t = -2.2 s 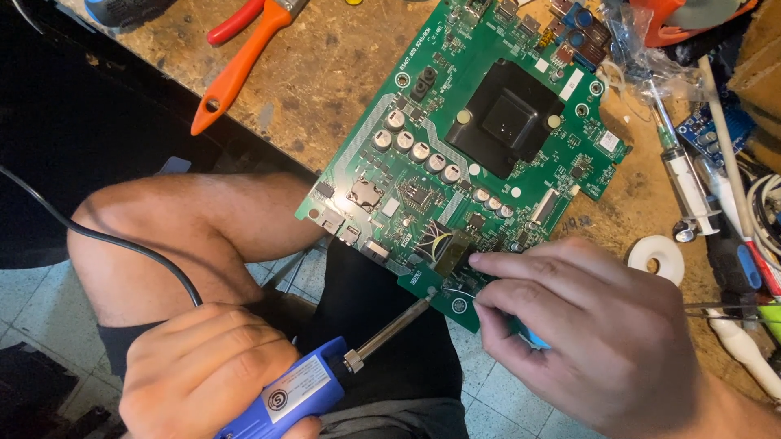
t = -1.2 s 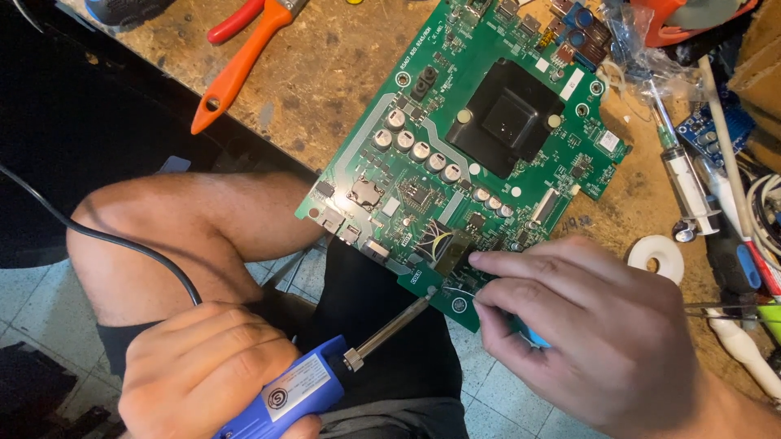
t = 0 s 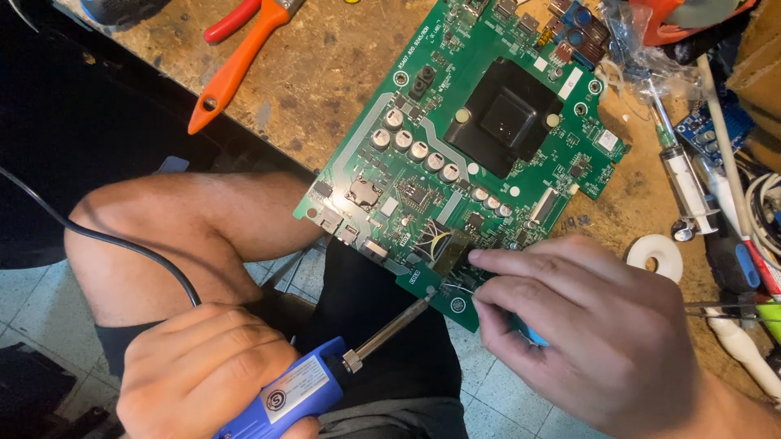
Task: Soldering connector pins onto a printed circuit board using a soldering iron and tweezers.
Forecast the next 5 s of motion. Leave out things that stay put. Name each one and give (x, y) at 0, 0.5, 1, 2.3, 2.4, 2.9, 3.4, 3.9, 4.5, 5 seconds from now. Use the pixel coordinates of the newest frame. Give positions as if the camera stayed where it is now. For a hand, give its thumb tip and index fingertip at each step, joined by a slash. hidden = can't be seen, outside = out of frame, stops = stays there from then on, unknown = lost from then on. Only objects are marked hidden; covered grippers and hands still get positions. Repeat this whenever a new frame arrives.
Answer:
blue soldering iron: (314, 382) (314, 381) (313, 381) (313, 380) (313, 380) (313, 380) (313, 380) (297, 384) (296, 382) (308, 383)
left hand: (317, 420)/(298, 358) (319, 421)/(297, 357) (318, 417)/(297, 358) (315, 419)/(297, 361) (316, 419)/(297, 359) (317, 419)/(298, 357) (314, 425)/(297, 361) (264, 388)/(281, 366) (284, 418)/(283, 360) (303, 429)/(291, 364)

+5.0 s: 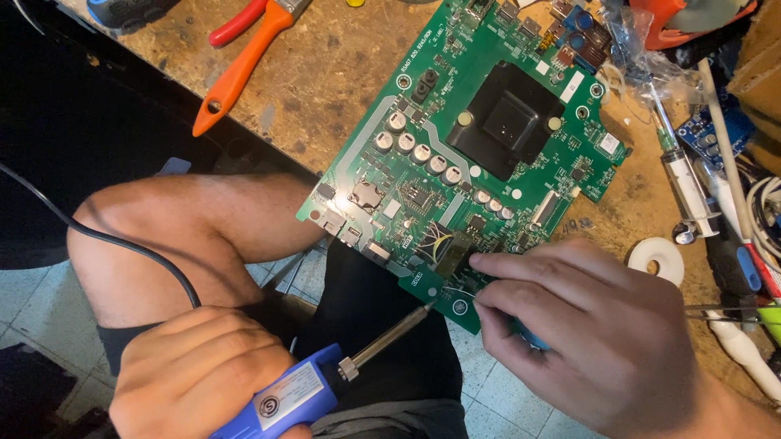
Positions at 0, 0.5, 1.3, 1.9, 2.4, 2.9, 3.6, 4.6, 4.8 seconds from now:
blue soldering iron: (310, 385) (312, 383) (324, 374) (323, 376) (323, 376) (320, 375) stops
left hand: (306, 432)/(293, 366) (313, 425)/(298, 365) (328, 413)/(305, 358) (328, 412)/(305, 362) (327, 411)/(306, 363) (325, 411)/(304, 361) (324, 416)/(303, 360) (319, 419)/(298, 362) (318, 418)/(299, 363)

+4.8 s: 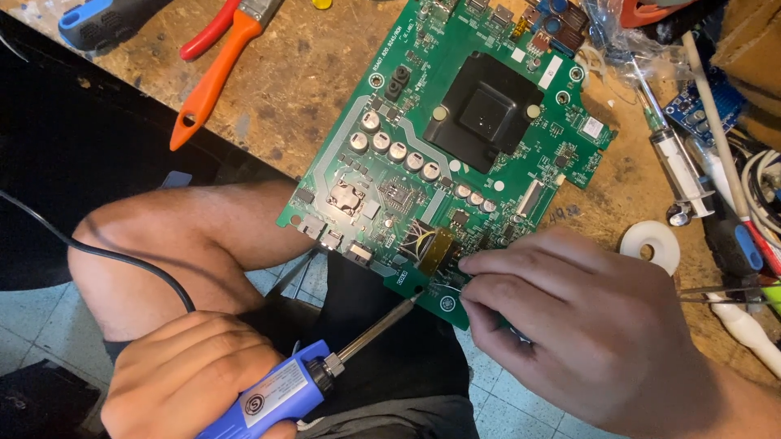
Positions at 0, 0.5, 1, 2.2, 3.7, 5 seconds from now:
blue soldering iron: (298, 382) (283, 370) (243, 280) (279, 262) (281, 273) (280, 285)
blue spool of solder wire: (520, 335) (526, 335) (539, 337) hidden hidden hidden
left hand: (295, 422)/(284, 368) (267, 405)/(269, 358) (211, 250)/(222, 301) (267, 237)/(258, 287) (274, 256)/(257, 289) (272, 266)/(257, 299)
right hand: (461, 306)/(466, 301) (464, 304)/(470, 303) (482, 300)/(488, 312) (474, 301)/(489, 318) (467, 303)/(483, 312) (465, 312)/(478, 314)

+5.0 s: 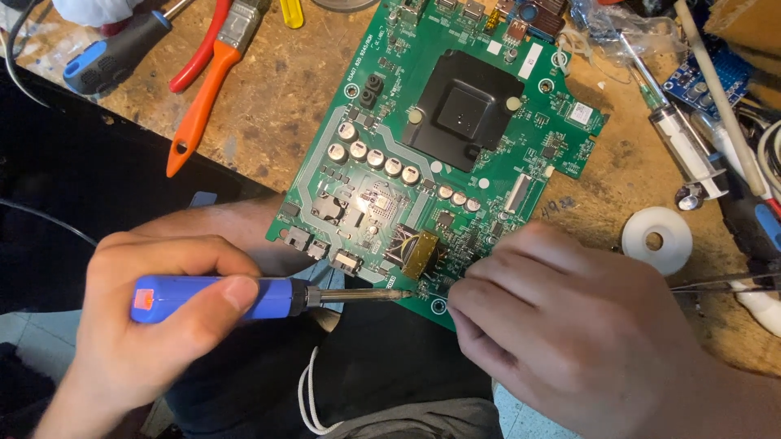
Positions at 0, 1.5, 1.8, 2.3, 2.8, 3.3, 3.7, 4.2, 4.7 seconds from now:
blue soldering iron: (266, 296) (267, 294) (268, 294) (248, 301) (268, 295) (270, 294) (234, 292) (180, 376) (334, 415)
left hand: (255, 279)/(247, 310) (256, 277)/(249, 307) (256, 277)/(250, 307) (230, 287)/(234, 311) (254, 277)/(249, 307) (254, 276)/(251, 308) (211, 276)/(225, 298) (127, 406)/(200, 348) (286, 414)/(304, 414)
right hand: (453, 314)/(467, 315) (448, 312)/(461, 302) (451, 308)/(465, 306) (457, 301)/(469, 312) (455, 311)/(468, 308) (454, 308)/(469, 311) (459, 311)/(468, 312) (463, 303)/(474, 314) (447, 282)/(454, 295)

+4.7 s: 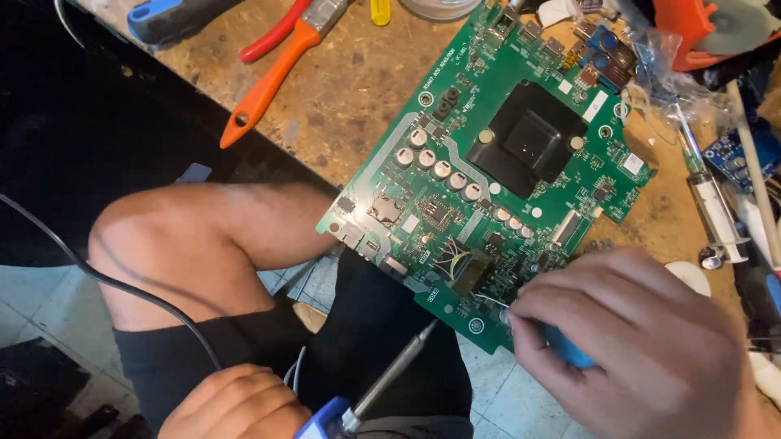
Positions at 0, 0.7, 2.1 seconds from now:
blue soldering iron: (347, 422) (368, 407) (363, 407)
left hand: (299, 416)/(313, 417) (313, 384)/(324, 390) (294, 393)/(308, 380)
right hand: (506, 305)/(512, 318) (501, 314)/(505, 318) (500, 323)/(512, 322)

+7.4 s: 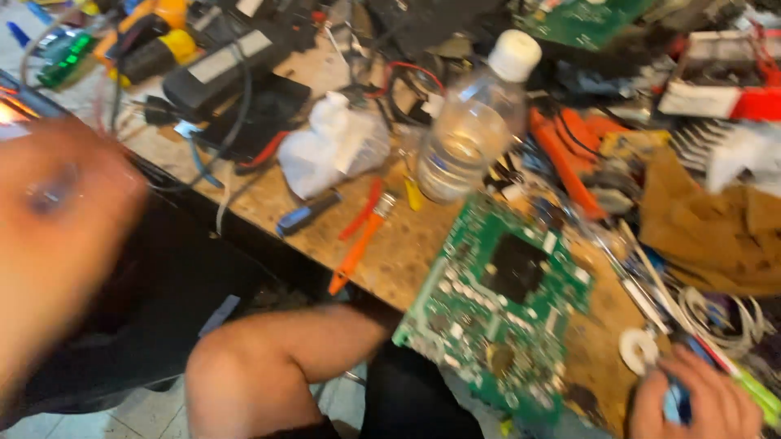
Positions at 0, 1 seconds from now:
blue spool of solder wire: (679, 402) (713, 431)
left hand: (130, 177)/(131, 176) (412, 360)/(419, 348)
right hand: (671, 359)/(663, 354) (566, 438)/(594, 426)

